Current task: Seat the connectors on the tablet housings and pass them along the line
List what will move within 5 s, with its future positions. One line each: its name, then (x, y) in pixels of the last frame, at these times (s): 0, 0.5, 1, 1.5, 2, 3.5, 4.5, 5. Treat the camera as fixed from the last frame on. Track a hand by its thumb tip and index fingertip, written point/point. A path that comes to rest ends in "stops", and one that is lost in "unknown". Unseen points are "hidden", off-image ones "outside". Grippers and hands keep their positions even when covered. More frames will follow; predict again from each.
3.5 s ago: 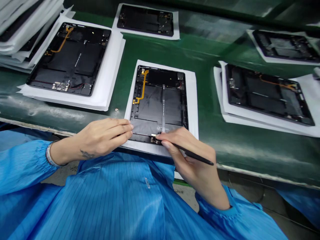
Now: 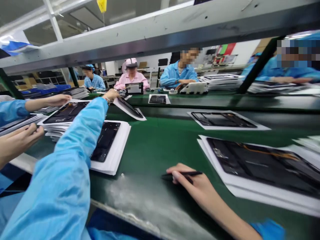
black tweezers: (184, 174) hidden outside (145, 217) (140, 230) (133, 238) hidden hidden
black tablet housing on white sheet: hidden (154, 151) (162, 178) stops
right hand: (172, 170)/(168, 175) outside unknown

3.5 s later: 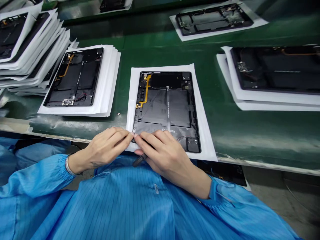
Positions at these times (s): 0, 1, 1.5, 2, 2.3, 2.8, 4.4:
black tweezers: (139, 160) hidden hidden hidden (197, 155) (161, 169) (185, 151)
left hand: (125, 143)/(134, 136) (132, 141)/(139, 122) (133, 142)/(140, 123) (132, 140)/(139, 122) (124, 137)/(132, 128) (125, 142)/(137, 136) (132, 138)/(138, 136)
right hand: (138, 150)/(136, 136) (146, 138)/(137, 135) (138, 138)/(140, 139) (139, 139)/(139, 139) (180, 150)/(160, 127) (153, 153)/(143, 144) (166, 144)/(158, 145)

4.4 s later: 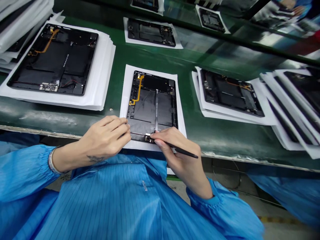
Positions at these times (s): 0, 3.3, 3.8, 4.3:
black tweezers: (174, 147) (178, 98) hidden (252, 181)
black tablet housing on white sheet: (151, 33) hidden hidden (153, 105)
right hand: (158, 141)/(151, 141) (170, 99)/(166, 100) outside/(265, 232) (224, 159)/(195, 142)

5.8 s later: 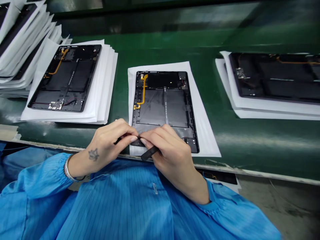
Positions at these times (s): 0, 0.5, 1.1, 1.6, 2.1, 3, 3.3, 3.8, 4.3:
black tweezers: (149, 153) (141, 162) (138, 162) hidden hidden hidden hidden (191, 174) (163, 179)
left hand: (135, 136)/(136, 138) (128, 140)/(131, 140) (120, 147)/(130, 139) (131, 146)/(138, 127) (135, 144)/(138, 127) (133, 145)/(137, 128) (134, 144)/(138, 127) (120, 142)/(129, 136) (120, 144)/(133, 139)
right hand: (147, 139)/(140, 141) (150, 144)/(135, 139) (136, 151)/(131, 138) (156, 146)/(136, 132) (150, 143)/(132, 136) (139, 147)/(132, 139) (139, 145)/(132, 137) (178, 166)/(149, 140) (150, 159)/(143, 149)

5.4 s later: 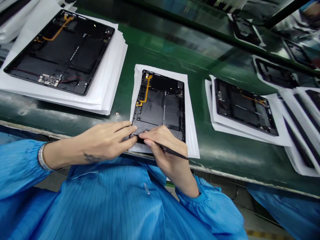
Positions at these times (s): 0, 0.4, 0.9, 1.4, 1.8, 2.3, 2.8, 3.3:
black tweezers: (165, 148) (189, 158) (169, 178) (204, 159) (219, 165) (194, 135) (171, 107) hidden
black tablet housing on white sheet: (160, 109) (160, 109) (160, 109) (160, 109) (163, 104) (63, 47) (63, 47) (74, 47)
stack of tablet housings and white sheets: (66, 64) (66, 64) (66, 64) (66, 64) (66, 64) (66, 64) (66, 64) (88, 78)
left hand: (128, 139)/(136, 137) (132, 137)/(136, 134) (142, 143)/(147, 139) (146, 100)/(127, 76) (156, 81)/(148, 88) outside (1, 38)/(17, 67) (38, 45)/(51, 60)
right hand: (145, 139)/(137, 140) (166, 146)/(159, 145) (156, 156)/(150, 153) (183, 144)/(173, 142) (194, 150)/(182, 147) unknown

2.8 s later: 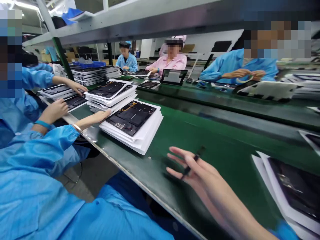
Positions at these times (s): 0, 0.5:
left hand: (113, 111)/(110, 120) (123, 114)/(123, 119)
right hand: (187, 151)/(174, 151) (151, 125)/(148, 123)

